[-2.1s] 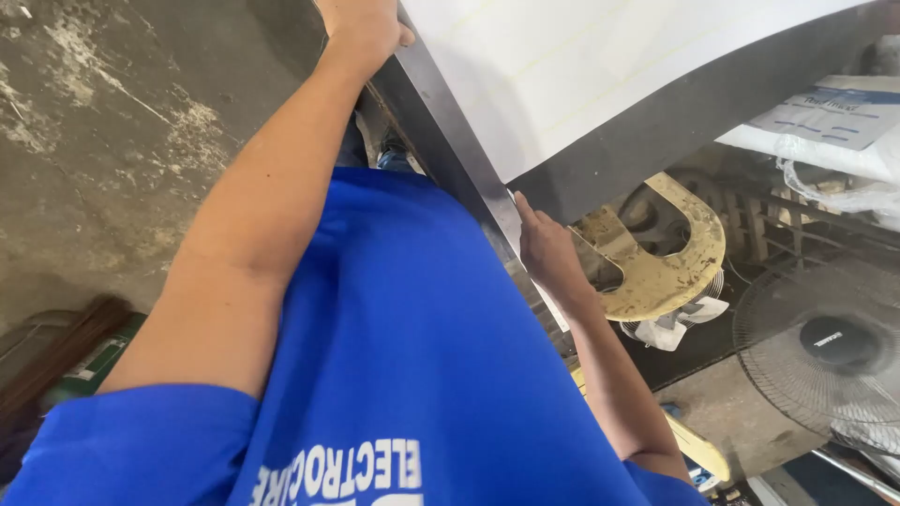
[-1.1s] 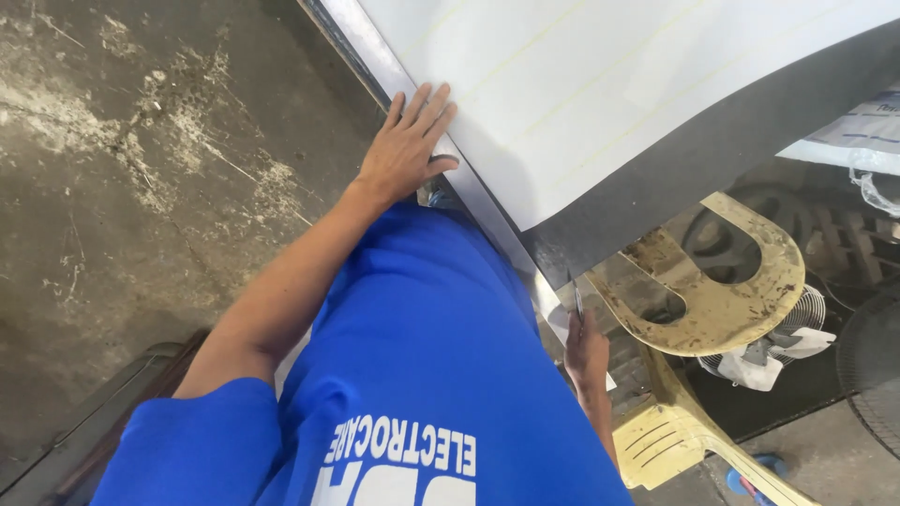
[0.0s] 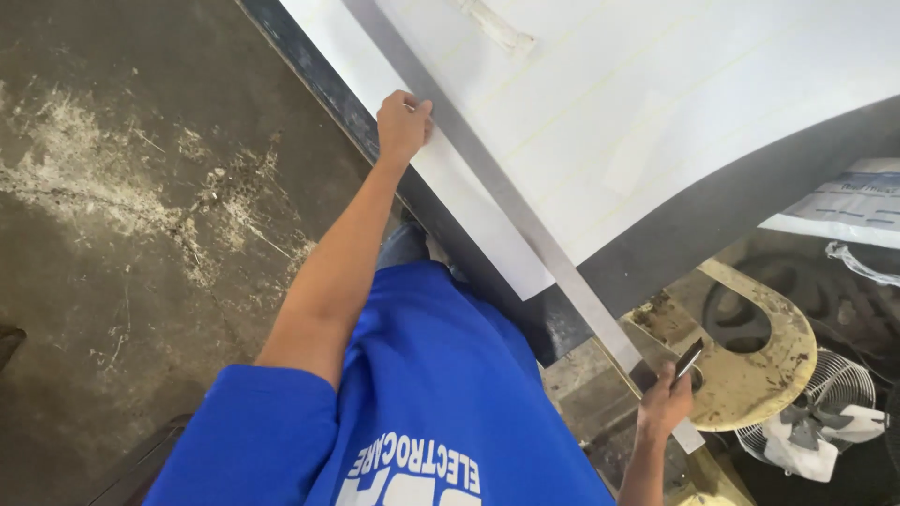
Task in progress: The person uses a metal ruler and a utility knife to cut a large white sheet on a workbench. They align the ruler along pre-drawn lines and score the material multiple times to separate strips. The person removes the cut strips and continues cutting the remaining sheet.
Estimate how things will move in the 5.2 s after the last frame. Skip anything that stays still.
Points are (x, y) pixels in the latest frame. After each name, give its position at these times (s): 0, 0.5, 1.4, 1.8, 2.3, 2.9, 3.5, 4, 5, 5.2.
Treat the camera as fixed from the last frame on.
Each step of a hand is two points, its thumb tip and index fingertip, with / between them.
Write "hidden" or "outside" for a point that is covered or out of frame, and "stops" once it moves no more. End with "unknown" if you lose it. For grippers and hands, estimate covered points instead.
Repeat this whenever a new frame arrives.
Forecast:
long metal ruler: (478, 157) (496, 166) (499, 165) (499, 165) (499, 165) (499, 165) (498, 161) (486, 153) outside outside
utility knife: (688, 360) (642, 284) (609, 258) (611, 254) (613, 261) (628, 262) (632, 239) (623, 234) (411, 15) (419, 29)
left hand: (426, 102)/(421, 109) (499, 178)/(506, 150) (594, 254)/(603, 228) (593, 256)/(603, 226) (591, 254)/(601, 225) (594, 236)/(597, 224) (587, 231)/(592, 223) (585, 234)/(591, 222) outside outside
right hand: (674, 364)/(664, 371) (629, 294)/(633, 283) (613, 266)/(612, 274) (615, 261)/(620, 268) (615, 263)/(611, 268) (631, 266)/(634, 278) (604, 246)/(625, 258) (596, 243)/(625, 247) (391, 20)/(388, 37) (400, 33)/(394, 50)

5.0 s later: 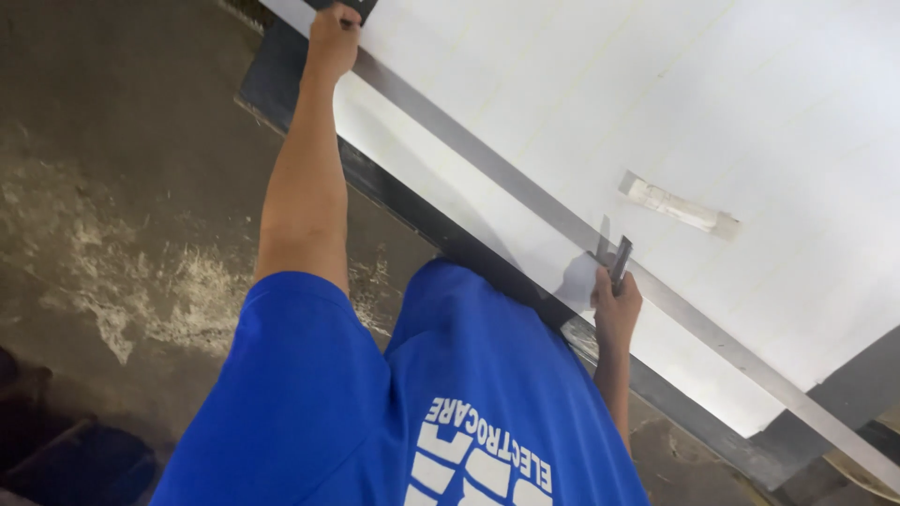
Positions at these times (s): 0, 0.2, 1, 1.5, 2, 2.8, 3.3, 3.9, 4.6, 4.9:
long metal ruler: (560, 218) (574, 228) (582, 238) (583, 240) (584, 239) (578, 235) (576, 236) (578, 239) (581, 243) (590, 241)
utility knife: (620, 263) (626, 268) (626, 267) (630, 268) (633, 269) (631, 269) (632, 270) (632, 274) (675, 343) (674, 345)
left hand: (353, 23)/(361, 19) (353, 6)/(365, 26) (366, 12)/(362, 29) (367, 20)/(366, 32) (378, 38)/(370, 22) (396, 67)/(380, 27) (408, 69)/(382, 32) (403, 53)/(377, 27) (512, 195)/(453, 158) (515, 188)/(462, 152)
right hand: (601, 271)/(598, 282) (607, 274)/(603, 288) (607, 273)/(601, 285) (609, 273)/(603, 279) (611, 274)/(606, 279) (609, 273)/(605, 283) (610, 275)/(606, 279) (610, 278)/(604, 284) (664, 347)/(684, 343) (657, 353)/(681, 339)

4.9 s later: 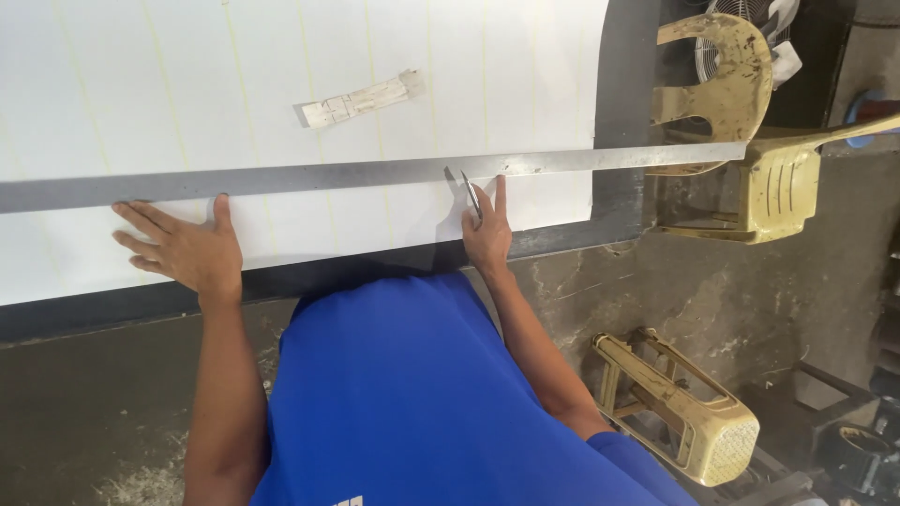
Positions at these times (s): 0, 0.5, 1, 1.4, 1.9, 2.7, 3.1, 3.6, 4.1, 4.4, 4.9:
long metal ruler: (352, 174) (354, 166) (320, 168) (278, 166) (246, 171) (227, 176) (187, 177) (240, 176) (285, 169) (313, 168) (320, 163)
utility knife: (472, 197) (473, 185) (477, 165) (192, 139) outside outside outside outside (99, 158) (162, 153) (200, 148)
left hand: (219, 192)/(126, 207) (217, 186)/(126, 205) (220, 192)/(131, 203) (156, 181)/(45, 193) (204, 177)/(63, 186) (214, 178)/(63, 181) (206, 176)/(62, 181) (203, 177)/(56, 182) (197, 178)/(55, 184) (198, 174)/(51, 185) (248, 169)/(150, 164)
right hand: (468, 214)/(473, 188) (470, 204)/(475, 184) (468, 184)/(481, 162) (221, 152)/(214, 144) outside outside (2, 153)/(5, 166) (22, 156)/(29, 168) (168, 167)/(146, 158) (201, 146)/(208, 153) (238, 174)/(238, 151)

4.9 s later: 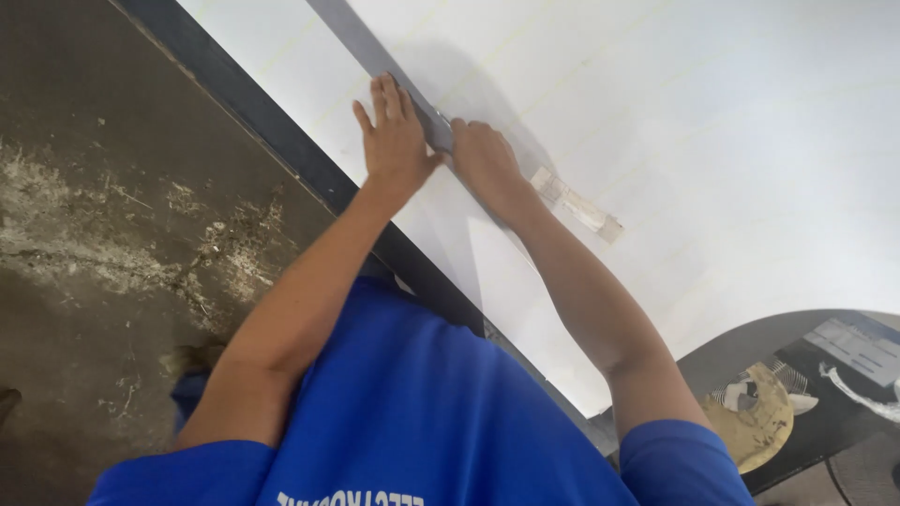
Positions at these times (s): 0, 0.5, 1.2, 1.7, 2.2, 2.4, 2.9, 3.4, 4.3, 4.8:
long metal ruler: (492, 211) (506, 232) (503, 217) (503, 214) (513, 228) (517, 238) (538, 257) (548, 266) (559, 284) (575, 301)
utility knife: (444, 119) (464, 147) (512, 206) (510, 206) (528, 231) (546, 254) (568, 277) (570, 283) (619, 339) (620, 340)
left hand: (447, 158)/(400, 84) (453, 173)/(399, 90) (452, 169)/(414, 98) (507, 236)/(467, 166) (490, 208)/(464, 159) (497, 221)/(470, 175) (539, 266)/(512, 228) (554, 284)/(514, 228) (555, 280)/(512, 226) (587, 312)/(547, 259)
right hand: (443, 159)/(461, 147) (490, 171)/(479, 172) (528, 225)/(522, 229) (521, 236)/(521, 235) (553, 253)/(542, 251) (569, 275)/(559, 276) (583, 295)/(576, 297) (584, 301)/(584, 303) (637, 358)/(634, 365) (640, 361)/(633, 366)

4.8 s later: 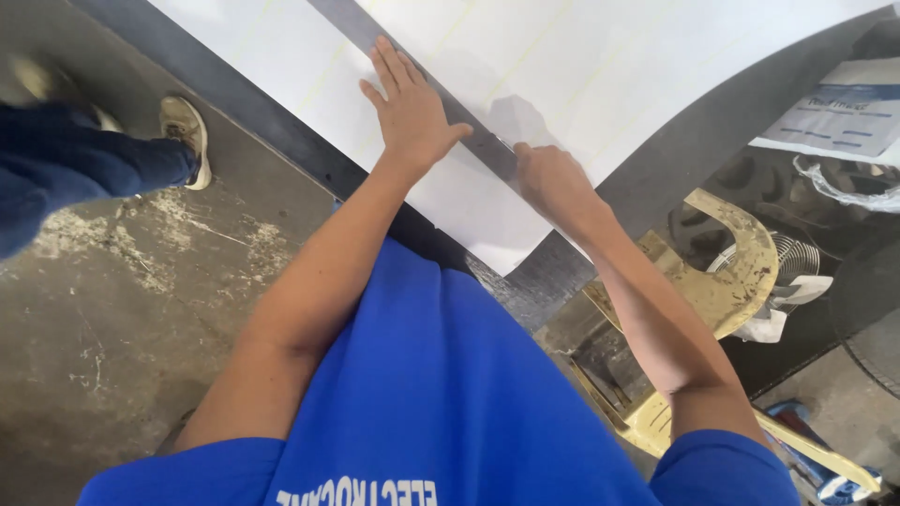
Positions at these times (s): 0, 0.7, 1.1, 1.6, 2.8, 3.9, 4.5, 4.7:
long metal ruler: (453, 112) (472, 140) (481, 150) (478, 148) (421, 118) (443, 100) stops
utility knife: (506, 145) (550, 189) (572, 211) (583, 225) (637, 289) (602, 213) stops
left hand: (474, 130)/(398, 50) (470, 136)/(394, 48) (469, 136)/(389, 48) (466, 136)/(391, 47) (538, 237)/(536, 191) (567, 195)/(580, 172) (579, 192)/(583, 176) (576, 184)/(582, 166)
right hand: (535, 168)/(530, 179) (575, 207)/(568, 221) (585, 230)/(580, 239) (593, 247)/(593, 255) (629, 298)/(627, 303) (606, 215)/(597, 226) (601, 209)/(611, 234) (604, 213)/(610, 231)

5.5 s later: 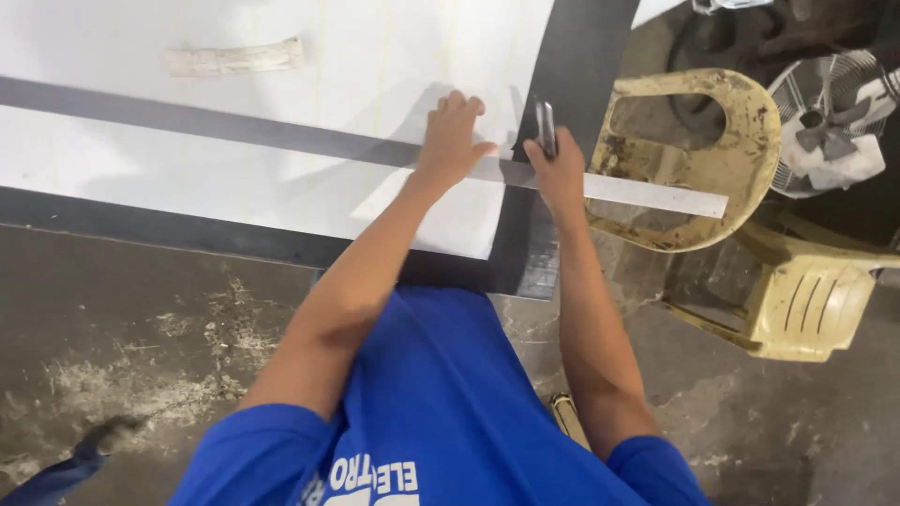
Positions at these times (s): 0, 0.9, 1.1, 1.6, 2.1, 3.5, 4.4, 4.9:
long metal ruler: (330, 143) (138, 111) (104, 101) (107, 103) (125, 97) (166, 120) (110, 104) (198, 118)
utility knife: (546, 129) (203, 166) (180, 160) (178, 148) (195, 137) (190, 140) (188, 146) (216, 135)
left hand: (497, 145)/(482, 117) outside outside outside outside outside outside outside
right hand: (530, 141)/(545, 154) (186, 181)/(197, 193) (167, 173)/(175, 190) (162, 161)/(175, 174) (178, 151)/(196, 160) (172, 155)/(185, 161) (176, 162)/(188, 172) (203, 147)/(213, 153)

